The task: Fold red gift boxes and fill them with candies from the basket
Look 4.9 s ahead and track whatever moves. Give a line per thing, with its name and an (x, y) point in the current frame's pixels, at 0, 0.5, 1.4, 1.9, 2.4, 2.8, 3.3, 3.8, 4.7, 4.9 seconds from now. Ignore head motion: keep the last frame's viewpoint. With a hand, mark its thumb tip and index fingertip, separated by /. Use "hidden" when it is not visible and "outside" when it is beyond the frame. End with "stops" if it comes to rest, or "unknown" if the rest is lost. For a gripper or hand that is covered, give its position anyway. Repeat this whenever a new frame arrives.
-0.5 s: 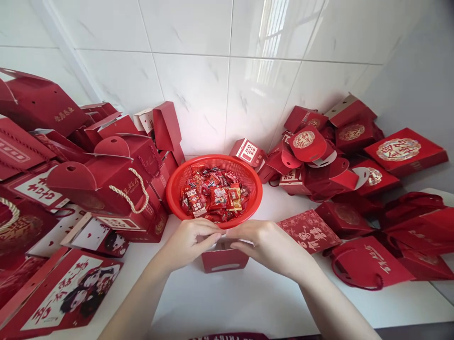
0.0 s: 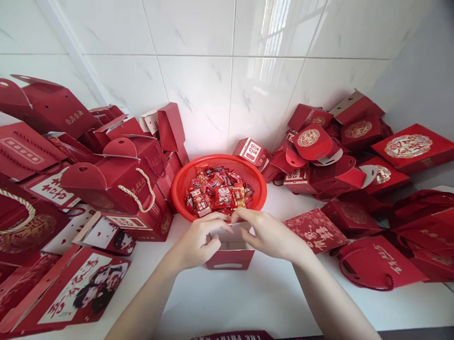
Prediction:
red gift box with oval window: (229, 251) (230, 254) (228, 248) (228, 248) (228, 248) (228, 248) (228, 248) (228, 248) (222, 258) (222, 253)
red and white snack packet: (223, 196) (223, 196) (215, 190) (214, 196) (216, 195) (221, 190) (215, 186) (213, 184) (220, 225) (220, 238)
left hand: (214, 239)/(235, 236) (218, 239)/(235, 241) (212, 183)/(212, 186) (216, 192)/(209, 201) (219, 192)/(211, 201) (226, 203)/(227, 200) (221, 194)/(225, 193) (220, 194)/(222, 190) (210, 237)/(207, 242) (210, 225)/(197, 240)
right hand: (248, 230)/(235, 228) (221, 194)/(225, 193) (221, 188)/(226, 189) (221, 193)/(221, 196) (223, 188)/(230, 194) (230, 182)/(235, 190) (222, 190)/(220, 198) (221, 188)/(222, 198) (233, 231)/(230, 229) (243, 238)/(216, 238)

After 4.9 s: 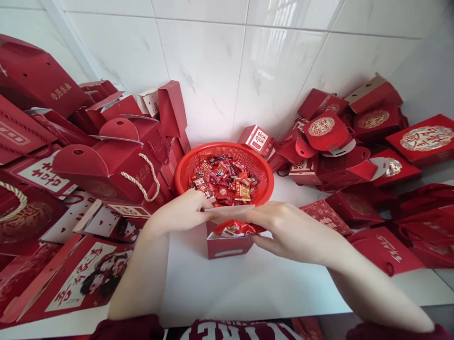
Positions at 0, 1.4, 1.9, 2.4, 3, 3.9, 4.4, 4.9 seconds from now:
red gift box with oval window: (230, 242) (240, 242) (242, 243) (237, 237) (232, 235) (238, 230) stops
left hand: (219, 215)/(206, 230) (234, 216)/(220, 226) (237, 213)/(242, 216) (226, 214)/(222, 223) (227, 211)/(215, 223) (228, 206)/(222, 221) (226, 209)/(224, 220) (234, 194)/(229, 199)

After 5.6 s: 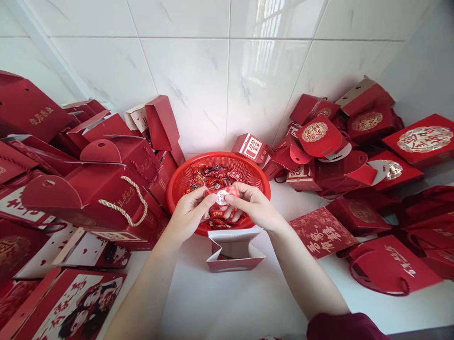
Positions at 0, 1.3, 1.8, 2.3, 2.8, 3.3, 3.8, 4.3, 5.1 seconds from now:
small red candy with white circle: (223, 196) (238, 233) hidden hidden hidden hidden hidden hidden hidden
left hand: (217, 193)/(209, 209) (223, 225)/(223, 240) (217, 225)/(214, 239) (209, 207)/(207, 209) (209, 207)/(204, 211) (209, 207)/(205, 212) (209, 208)/(204, 215) (209, 208)/(203, 216) (208, 194)/(207, 202)
right hand: (226, 197)/(227, 201) (248, 232)/(243, 242) (252, 196)/(247, 203) (221, 178)/(223, 173) (222, 188)/(223, 185) (219, 187)/(220, 184) (217, 182)/(218, 177) (215, 180)/(211, 173) (221, 169)/(219, 155)

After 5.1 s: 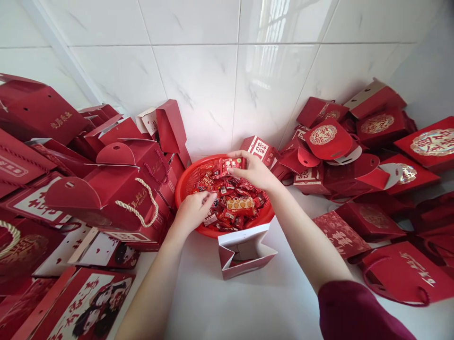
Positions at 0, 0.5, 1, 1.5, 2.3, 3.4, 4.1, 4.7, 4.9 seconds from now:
red patterned candy packet: (232, 165) (239, 200) (235, 200) (233, 200) (229, 203) (239, 202) (287, 234) (249, 238) (248, 239)
left hand: (216, 196)/(215, 203) (233, 207)/(233, 212) (226, 201)/(224, 214) (233, 202)/(233, 205) (237, 209)/(236, 212) (239, 211)/(238, 213) (246, 272)/(247, 250) (239, 248)/(227, 260) (236, 249)/(227, 255)
right hand: (230, 171)/(228, 157) (240, 208)/(238, 182) (234, 207)/(233, 205) (244, 195)/(235, 211) (241, 196)/(246, 214) (239, 207)/(234, 193) (280, 239)/(274, 233) (268, 237)/(260, 238) (265, 237)/(265, 237)

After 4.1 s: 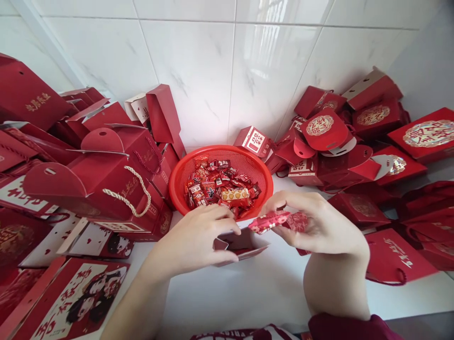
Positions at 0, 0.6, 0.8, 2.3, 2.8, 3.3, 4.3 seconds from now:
red gift box with oval window: (243, 246) (242, 245) (242, 245) (244, 246) (244, 246) (243, 253) (242, 267)
red patterned candy packet: (278, 222) (241, 226) (241, 228) (241, 241) hidden hidden hidden
left hand: (238, 259)/(239, 238) (231, 237)/(219, 248) (228, 237)/(220, 243) (221, 218)/(218, 218) (235, 244)/(230, 210) unknown
right hand: (272, 226)/(266, 221) (260, 226)/(252, 227) (257, 226)/(257, 226) unknown

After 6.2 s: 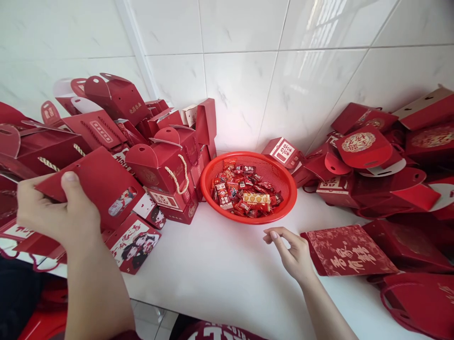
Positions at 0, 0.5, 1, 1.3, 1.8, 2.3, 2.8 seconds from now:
red gift box with oval window: (96, 189) (103, 188) (117, 186) stops
flat red floral gift box: (348, 250) (348, 250) (348, 250) (348, 250) (348, 245) (349, 247) (304, 256)
right hand: (273, 234)/(267, 236) (271, 234)/(266, 236) (280, 234)/(273, 232) (345, 238)/(358, 225) (316, 253)/(309, 234) (305, 253)/(306, 236) (263, 287)/(260, 258)

